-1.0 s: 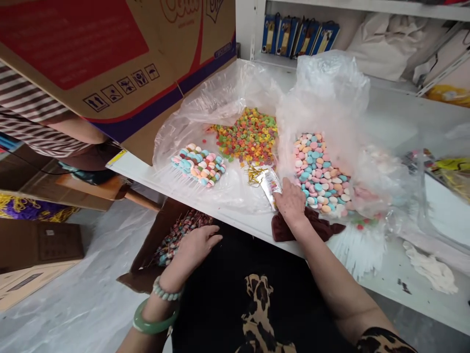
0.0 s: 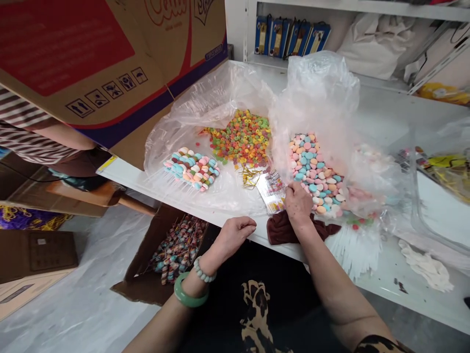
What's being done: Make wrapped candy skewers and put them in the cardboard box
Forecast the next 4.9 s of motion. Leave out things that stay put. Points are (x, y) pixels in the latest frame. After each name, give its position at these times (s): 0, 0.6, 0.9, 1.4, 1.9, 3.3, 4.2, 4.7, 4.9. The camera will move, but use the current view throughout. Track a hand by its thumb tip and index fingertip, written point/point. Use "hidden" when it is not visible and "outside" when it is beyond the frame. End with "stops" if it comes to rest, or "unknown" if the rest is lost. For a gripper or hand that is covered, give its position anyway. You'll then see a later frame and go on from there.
pink and peach candy skewer: hidden hidden hidden (190, 174) (198, 169) hidden (219, 172) (237, 190) (235, 205)
clear printed candy wrapper: (273, 191) (217, 212) (184, 216) (130, 209) (134, 206) (180, 173) (200, 194) (202, 197) (207, 196)
left hand: (253, 229)/(257, 230) (235, 207)/(237, 209) (202, 206)/(205, 208) (150, 208)/(153, 212) (166, 209)/(164, 204) (193, 175)/(202, 181) (219, 190)/(222, 188) (216, 189)/(213, 189) (218, 189)/(214, 187)
right hand: (291, 188)/(288, 190) (239, 210)/(244, 211) (208, 211)/(215, 218) (175, 187)/(176, 187) (187, 192)/(195, 195) unknown

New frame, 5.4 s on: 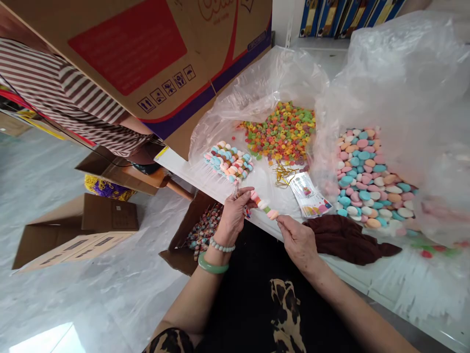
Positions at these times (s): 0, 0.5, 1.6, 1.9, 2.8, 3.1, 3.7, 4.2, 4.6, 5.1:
pink and peach candy skewer: (264, 206) (266, 206) (369, 220) (367, 216) (305, 198) (296, 195) (289, 189) (300, 198) (288, 209) (285, 211)
clear printed candy wrapper: (242, 199) (251, 205) (334, 234) (333, 243) (286, 209) (277, 202) (275, 202) (262, 193) (250, 189) (252, 189)
left hand: (253, 191)/(252, 190) (259, 194)/(257, 192) (323, 233)/(318, 234) (317, 237)/(322, 243) (297, 211)/(296, 211) (288, 206)/(281, 209) (284, 206)/(278, 208) (261, 192)/(263, 193) (257, 189)/(259, 192) (258, 189)/(258, 191)
right hand: (282, 223)/(274, 222) (276, 219)/(270, 221) (360, 239)/(359, 231) (356, 231)/(351, 233) (301, 222)/(308, 226) (290, 217)/(297, 220) (283, 214)/(290, 215) (305, 216)/(305, 226) (302, 227)/(293, 224) (301, 230)/(294, 232)

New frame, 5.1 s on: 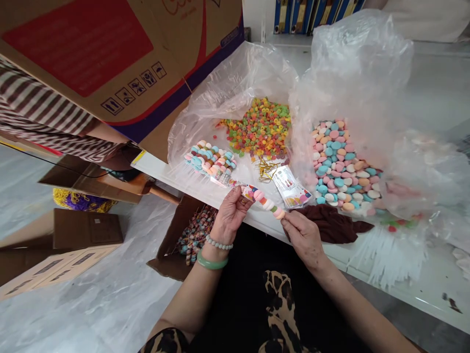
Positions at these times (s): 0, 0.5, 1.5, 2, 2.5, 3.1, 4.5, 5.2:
pink and peach candy skewer: (267, 204) (274, 183) (281, 196) (270, 203) (262, 205) (261, 207) (255, 206) (254, 205)
clear printed candy wrapper: (235, 186) (242, 189) (244, 192) (242, 190) (249, 189) (246, 191) (250, 197) (245, 194)
left hand: (240, 185)/(241, 187) (248, 192)/(249, 192) (245, 193)/(246, 194) (244, 189)/(245, 193) (245, 190)/(253, 193) (250, 197)/(253, 197) (255, 198)/(260, 196) (251, 196)/(252, 191)
right hand: (283, 220)/(277, 223) (276, 200)/(269, 201) (285, 214)/(282, 219) (286, 218)/(277, 216) (275, 222)/(271, 229) (271, 223)/(269, 226) (261, 223)/(256, 225) (264, 221)/(260, 223)

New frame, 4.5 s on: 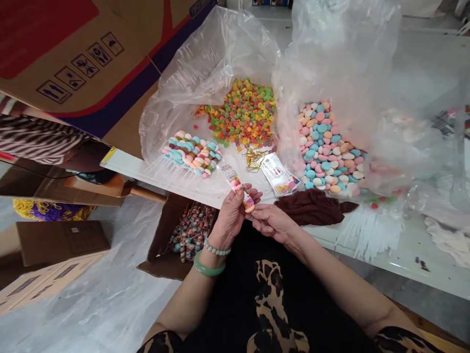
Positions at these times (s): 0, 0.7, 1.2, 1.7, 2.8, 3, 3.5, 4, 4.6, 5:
pink and peach candy skewer: (243, 197) (242, 197) (245, 193) (249, 192) (246, 196) (243, 197) (241, 197) (244, 195) (242, 184) (244, 183)
left hand: (243, 189)/(248, 187) (238, 187)/(239, 182) (243, 190)/(249, 187) (255, 195)/(260, 198) (246, 187)/(251, 190) (240, 185)/(245, 190) (238, 186)/(245, 194) (241, 186)/(251, 191) (250, 193)/(251, 195) (250, 202)/(250, 211)
right hand: (251, 214)/(246, 217) (254, 212)/(250, 214) (254, 206)/(256, 212) (257, 198)/(259, 211) (254, 203)/(256, 216) (254, 208)/(254, 205) (256, 204)/(253, 210) (258, 205)/(258, 212) (255, 204)/(254, 209) (259, 204)/(259, 211)

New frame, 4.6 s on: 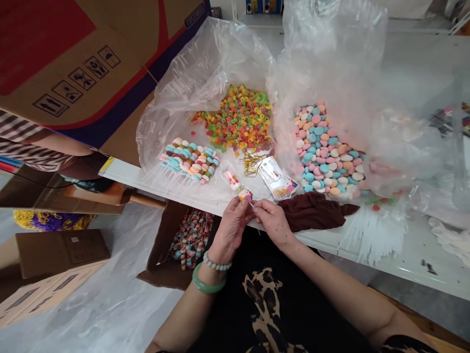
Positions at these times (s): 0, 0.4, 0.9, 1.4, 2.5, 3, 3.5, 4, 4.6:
pink and peach candy skewer: (239, 189) (242, 188) (246, 193) (237, 195) (243, 188) (228, 191) (236, 188) (257, 194) (213, 185)
clear printed candy wrapper: (238, 187) (240, 187) (244, 191) (237, 195) (243, 187) (226, 191) (236, 187) (257, 194) (213, 185)
left hand: (247, 198)/(249, 200) (249, 207)/(249, 216) (259, 211)/(258, 205) (251, 200)/(250, 207) (255, 204)/(258, 212) (245, 193)/(251, 192) (249, 206)/(254, 209) (249, 216)/(252, 220) (215, 201)/(215, 208)
right hand: (253, 209)/(252, 214) (258, 208)/(258, 216) (263, 207)/(258, 208) (258, 207)/(253, 196) unknown

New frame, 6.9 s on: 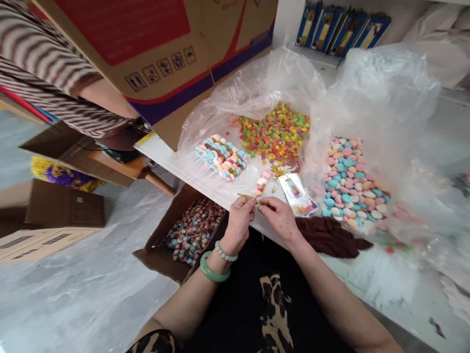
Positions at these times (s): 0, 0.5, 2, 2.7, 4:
pink and peach candy skewer: (261, 183) (275, 194) hidden (251, 238) hidden
clear printed candy wrapper: (261, 183) (276, 193) hidden (252, 237) hidden
gold twist tie: (248, 197) (257, 203) hidden (258, 233) hidden
left hand: (260, 198)/(255, 207) (267, 204)/(262, 214) (262, 233)/(263, 235) (256, 247)/(251, 250) (297, 224)/(294, 224)
right hand: (262, 206)/(259, 206) (266, 210)/(268, 217) (269, 224)/(270, 229) (253, 234)/(255, 240) (324, 200)/(318, 200)

